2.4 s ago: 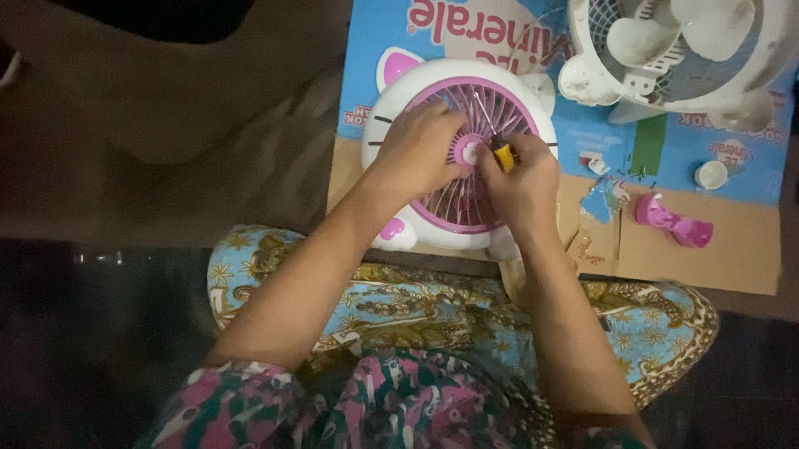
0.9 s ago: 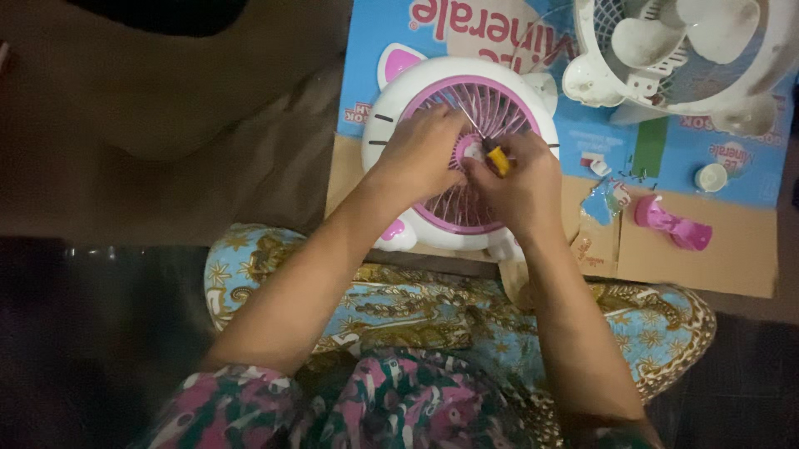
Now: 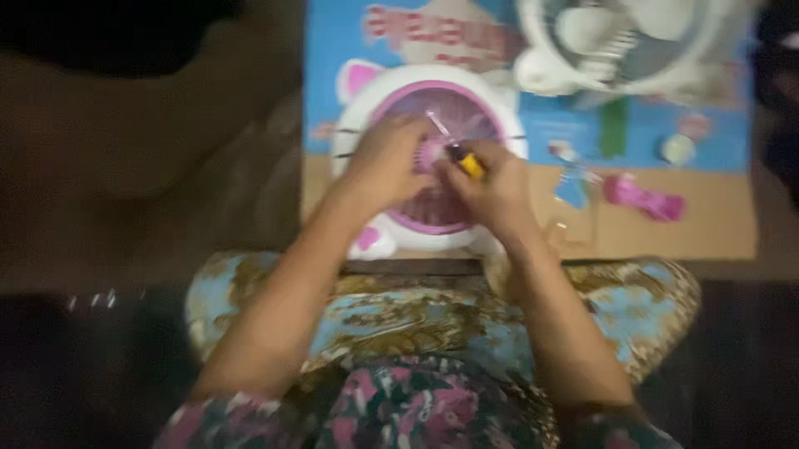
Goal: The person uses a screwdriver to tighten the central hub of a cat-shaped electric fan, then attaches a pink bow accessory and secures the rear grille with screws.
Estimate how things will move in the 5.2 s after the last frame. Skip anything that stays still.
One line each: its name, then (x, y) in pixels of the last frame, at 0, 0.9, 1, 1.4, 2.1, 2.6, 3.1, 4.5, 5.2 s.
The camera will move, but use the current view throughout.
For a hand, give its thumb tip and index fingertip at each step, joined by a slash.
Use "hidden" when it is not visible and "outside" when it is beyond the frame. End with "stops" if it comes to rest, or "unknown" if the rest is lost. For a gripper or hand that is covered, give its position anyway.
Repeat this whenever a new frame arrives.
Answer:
yellow-handled screwdriver: (461, 155) (588, 152) (577, 154) (599, 155) (477, 144) (482, 139) (478, 146) (453, 152) (460, 145)
small white hub fastener: (567, 153) (567, 153) (563, 150) (563, 153) (441, 158) (437, 147) (439, 152) (425, 159) (430, 156)
left hand: (432, 182)/(433, 129) (437, 144)/(429, 118) (440, 141)/(428, 113) (438, 145)/(431, 117) (435, 153)/(429, 147) (441, 156)/(433, 143) (432, 159)/(441, 136) (205, 263)/(204, 261) (127, 245)/(163, 236)
right hand: (441, 164)/(452, 148) (563, 158)/(582, 144) (556, 162)/(572, 141) (568, 154)/(565, 152) (454, 153)/(454, 157) (457, 147)/(459, 148) (452, 159)/(454, 150) (436, 157)/(445, 152) (441, 155)/(447, 152)

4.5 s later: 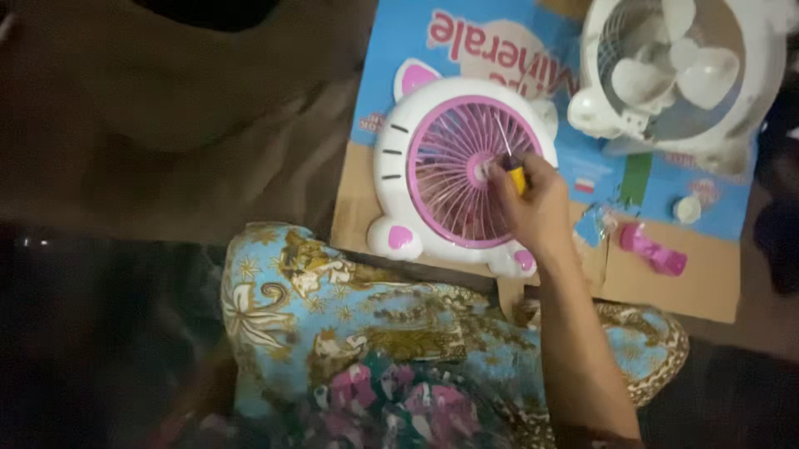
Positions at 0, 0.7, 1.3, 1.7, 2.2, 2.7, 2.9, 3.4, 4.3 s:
small white hub fastener: (487, 168) (490, 166) (491, 163) (491, 165) (501, 160) (495, 163) (491, 165) (494, 165) hidden
left hand: (224, 226)/(221, 224) (199, 196)/(227, 194) (475, 145)/(478, 133) (463, 161)/(463, 127) (462, 165)/(458, 132) (464, 166)/(455, 129) (465, 166)/(455, 129) (464, 169)/(453, 133) (455, 157)/(456, 136)

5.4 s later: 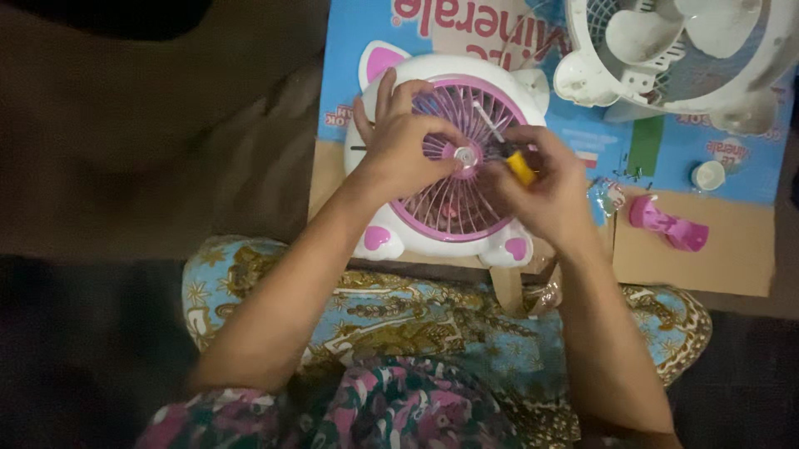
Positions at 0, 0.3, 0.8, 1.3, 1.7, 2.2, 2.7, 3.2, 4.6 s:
yellow-handled screwdriver: (512, 155) (538, 160) (520, 168) (505, 160) (511, 158) (505, 152) (506, 156) (505, 160) (511, 163)
left hand: (458, 172)/(460, 149) (464, 172)/(466, 147) (463, 173)/(469, 152) (457, 172)/(470, 158) (454, 172)/(468, 153) (461, 174)/(453, 123) (460, 170)/(455, 158) (459, 168)/(454, 157) (460, 173)/(462, 152)
right hand: (491, 170)/(504, 140) (536, 181)/(534, 143) (528, 191)/(522, 159) (519, 181)/(519, 159) (525, 170)/(535, 156) (501, 171)/(509, 141) (484, 169)/(486, 170) (485, 170)/(489, 168) (527, 182)/(528, 166)

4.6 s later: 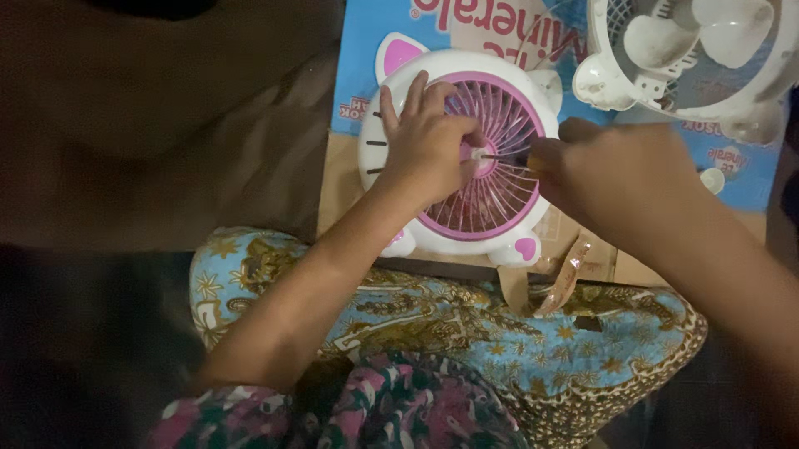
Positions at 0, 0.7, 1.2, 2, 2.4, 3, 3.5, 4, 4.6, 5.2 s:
yellow-handled screwdriver: (529, 160) (520, 145) (535, 140) (542, 147) (532, 140) (542, 136) (536, 143) (536, 141) (534, 153) (521, 149)
right hand: (545, 180)/(546, 164) (541, 159)/(563, 135) (565, 136)/(567, 112) (559, 153)/(555, 139) (541, 131)/(573, 131) (566, 131)/(565, 116) (550, 142)/(576, 137) (554, 138)/(569, 108) (561, 126)/(589, 151) (524, 142)/(557, 135)

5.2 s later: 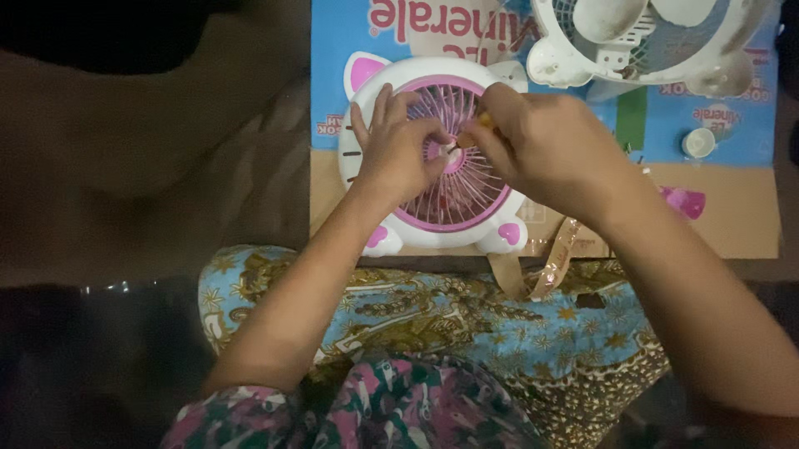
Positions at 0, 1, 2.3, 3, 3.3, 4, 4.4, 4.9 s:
yellow-handled screwdriver: (466, 140) (460, 138) (471, 142) (503, 131) (613, 149) (703, 180) (752, 191) (772, 201)
right hand: (466, 133)/(497, 122) (467, 125)/(498, 123) (478, 117)/(516, 132) (545, 102)/(563, 118) (710, 138)/(677, 156) outside/(754, 178) outside/(798, 181) outside

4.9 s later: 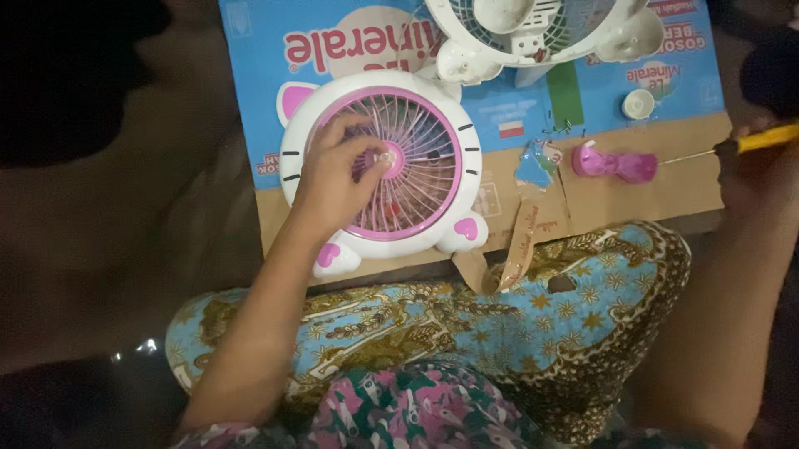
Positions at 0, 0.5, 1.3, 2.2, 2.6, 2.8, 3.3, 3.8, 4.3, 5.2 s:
yellow-handled screwdriver: (738, 146) (528, 130) (400, 146) (379, 153) (378, 152) (385, 151) (695, 108) (595, 124) (488, 140) (399, 168)
round white cap: (638, 105) (638, 105) (638, 105) (638, 105) (638, 105) (638, 105) (638, 105) (635, 94) (462, 144) (395, 164)
left hand: (385, 166)/(380, 148) (388, 176)/(385, 154) (389, 174)/(383, 152) (393, 174)/(383, 161) (393, 174)/(384, 158) (389, 176)/(383, 159) (388, 172)/(382, 153) (387, 178)/(377, 150) (384, 189)/(364, 138) (383, 194)/(355, 131)
right hand: outside/(777, 117) (621, 80)/(592, 109) (406, 123)/(435, 119) (385, 139)/(397, 118) (381, 143)/(395, 122) (373, 129)/(396, 116) (765, 56)/(715, 94) (613, 105)/(636, 79) (439, 170)/(457, 137) (390, 186)/(374, 160)

